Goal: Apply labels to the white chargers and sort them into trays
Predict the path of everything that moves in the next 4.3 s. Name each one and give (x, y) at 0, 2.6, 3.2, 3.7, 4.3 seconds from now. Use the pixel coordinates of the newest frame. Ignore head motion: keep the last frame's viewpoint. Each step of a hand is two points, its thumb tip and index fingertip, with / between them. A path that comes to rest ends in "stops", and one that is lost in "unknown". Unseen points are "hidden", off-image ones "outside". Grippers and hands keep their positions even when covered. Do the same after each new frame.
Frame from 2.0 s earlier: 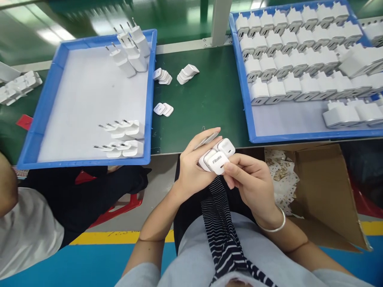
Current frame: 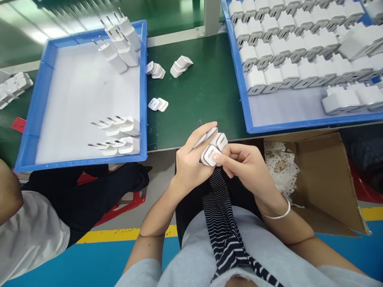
white charger: (208, 156) hidden (103, 110) stops
white charger: (220, 142) hidden (123, 104) stops
white charger: hidden hidden (238, 124) (202, 113) (193, 130)
stack of white labels: (206, 136) (144, 97) (221, 119) (186, 93) (185, 107)
left hand: (219, 149)/(224, 134) (178, 132)/(164, 106) (238, 126)/(254, 99) (219, 131)/(205, 103) (210, 130)/(204, 109)
right hand: (211, 156)/(224, 170) (291, 78)/(313, 67) (230, 136)/(230, 120) (207, 136)/(205, 123) (208, 127)/(212, 125)

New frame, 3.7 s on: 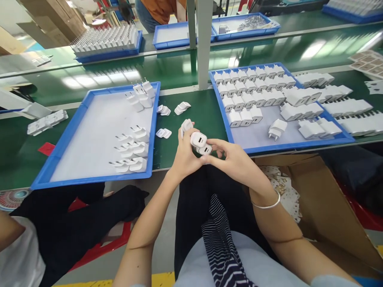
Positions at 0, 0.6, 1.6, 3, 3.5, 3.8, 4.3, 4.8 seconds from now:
white charger: (198, 140) (192, 152) (186, 170) (200, 174) (200, 173) (197, 170) (192, 164) (193, 169)
white charger: (205, 149) (205, 144) (203, 170) (211, 162) (212, 162) (213, 166) (207, 168) (210, 167)
stack of white labels: (187, 126) (186, 135) (200, 153) (195, 156) (197, 157) (201, 154) (208, 155) (204, 154)
white printed label: hidden hidden hidden (212, 162) (212, 162) (213, 164) (204, 160) (209, 165)
left hand: (213, 153)/(201, 133) (205, 152)/(200, 137) (206, 191)/(213, 168) (211, 167)/(210, 153) (215, 169)/(213, 156) (222, 179)/(217, 160) (203, 175)/(213, 167) (217, 184)/(214, 166)
right hand: (202, 156)/(201, 146) (203, 149)/(207, 148) (209, 155)/(210, 158) (214, 160)/(226, 172) (211, 160)/(236, 171) (223, 152)/(225, 170) (213, 162)/(216, 161) (215, 157)/(217, 164)

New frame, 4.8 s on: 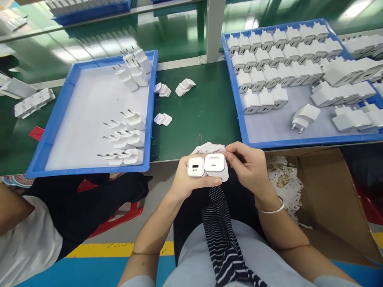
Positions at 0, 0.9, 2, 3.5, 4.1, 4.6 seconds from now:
white charger: (196, 167) (197, 171) (204, 165) (201, 165) (205, 167) (212, 172)
white charger: (215, 165) (216, 164) (219, 154) (219, 159) (225, 161) (228, 162)
stack of white labels: (209, 148) (202, 148) (202, 145) (202, 144) (204, 144) (210, 148)
white printed label: (215, 163) (215, 162) (219, 154) (218, 158) (225, 161) (228, 162)
white printed label: hidden (239, 144) (209, 168) (200, 165) (204, 168) (211, 173)
left hand: (224, 186)/(221, 163) (227, 179)/(222, 153) (220, 161)/(217, 146) (225, 172)/(219, 149) (229, 170)/(224, 150) (226, 165)/(229, 151)
right hand: (223, 152)/(224, 161) (242, 147)/(245, 155) (213, 169)/(220, 179) (238, 152)/(236, 160) (215, 174)/(220, 148) (205, 170)/(221, 155)

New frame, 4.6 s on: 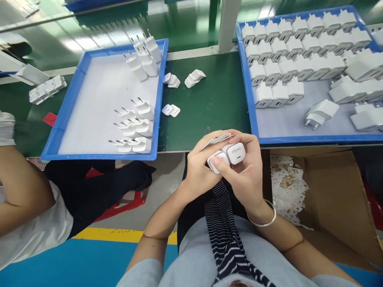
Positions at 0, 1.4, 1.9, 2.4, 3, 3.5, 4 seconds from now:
white charger: (218, 163) hidden hidden hidden (130, 95) stops
white charger: (236, 153) hidden hidden hidden (141, 89) stops
white charger: (322, 113) (322, 113) (322, 113) (321, 108) (317, 103) (306, 96) (310, 94)
stack of white labels: (218, 139) hidden hidden hidden (204, 92) (197, 123) (201, 139)
right hand: (212, 160)/(230, 145) (236, 162)/(232, 157) (339, 138)/(330, 138) (306, 113)/(325, 100) (307, 107)/(316, 92) (301, 108)/(303, 87) (217, 132)/(208, 132)

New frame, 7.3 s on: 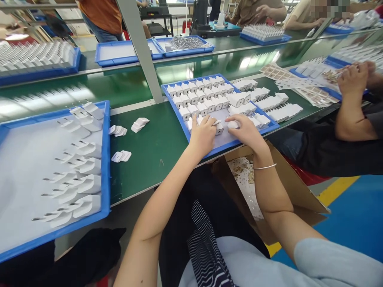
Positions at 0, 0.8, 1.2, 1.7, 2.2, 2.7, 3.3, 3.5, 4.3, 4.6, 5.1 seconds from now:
white charger: (233, 125) (241, 122) (243, 112) (200, 155) (146, 196) (158, 189) (161, 178) (161, 177) (164, 177) (166, 177) (167, 184)
white charger: (218, 128) (228, 124) (228, 115) (188, 162) (132, 194) (145, 197) (155, 191) (156, 191) (158, 192) (161, 191) (152, 191)
stack of white labels: hidden hidden (225, 103) (185, 142) (156, 176) (152, 178) (149, 175) (150, 174) (155, 176) (156, 176) (160, 174)
white printed label: hidden hidden hidden hidden hidden (173, 168) (174, 176) (173, 176) (175, 177) (177, 177) (175, 184)
left hand: (209, 134)/(218, 128) (221, 126)/(225, 120) (230, 124)/(236, 108) (203, 163)/(202, 144) (150, 204)/(171, 185) (174, 199)/(170, 181) (176, 183)/(166, 169) (175, 182)/(166, 169) (175, 183)/(169, 170) (179, 184)/(172, 170) (182, 198)/(177, 177)
right hand: (231, 129)/(224, 121) (236, 121)/(226, 117) (244, 107)/(240, 109) (199, 150)/(204, 137) (165, 194)/(174, 180) (177, 169)/(179, 177) (174, 175)/(183, 185) (173, 175)/(183, 184) (173, 179)/(186, 185) (174, 180)/(189, 184) (182, 167)/(189, 184)

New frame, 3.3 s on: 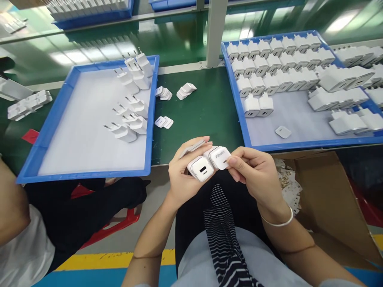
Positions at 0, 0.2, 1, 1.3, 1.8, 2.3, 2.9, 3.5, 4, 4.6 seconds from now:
white charger: (219, 158) (219, 157) (221, 159) (223, 159) (222, 167) (217, 178) (217, 154) (219, 151) (220, 153) (221, 154)
white charger: (202, 168) (202, 168) (205, 171) (208, 171) (199, 168) (197, 166) (199, 161) (205, 163) stops
stack of white labels: (194, 147) (195, 146) (200, 150) (201, 150) (206, 149) (214, 153) (196, 143) (199, 145) (202, 146) (204, 147)
white printed label: (222, 158) (221, 157) (222, 159) (224, 159) (222, 166) (215, 173) (218, 153) (220, 150) (221, 153) (222, 154)
white printed label: hidden hidden hidden hidden hidden hidden (235, 141) (211, 162) stops
left hand: (220, 165)/(215, 147) (219, 164)/(215, 147) (219, 165)/(220, 149) (223, 167)/(223, 150) (228, 186)/(224, 160) (211, 188)/(224, 171) (223, 167)/(216, 148) (219, 160)/(216, 146) (217, 161)/(218, 148) (218, 162)/(219, 149)
right hand: (224, 157)/(230, 171) (223, 157)/(230, 170) (219, 161)/(233, 171) (221, 162)/(237, 173) (237, 151)/(236, 172) (218, 160)/(223, 165) (238, 146)/(235, 155) (216, 162)/(221, 176) (213, 167)/(225, 179) (211, 167)/(229, 181)

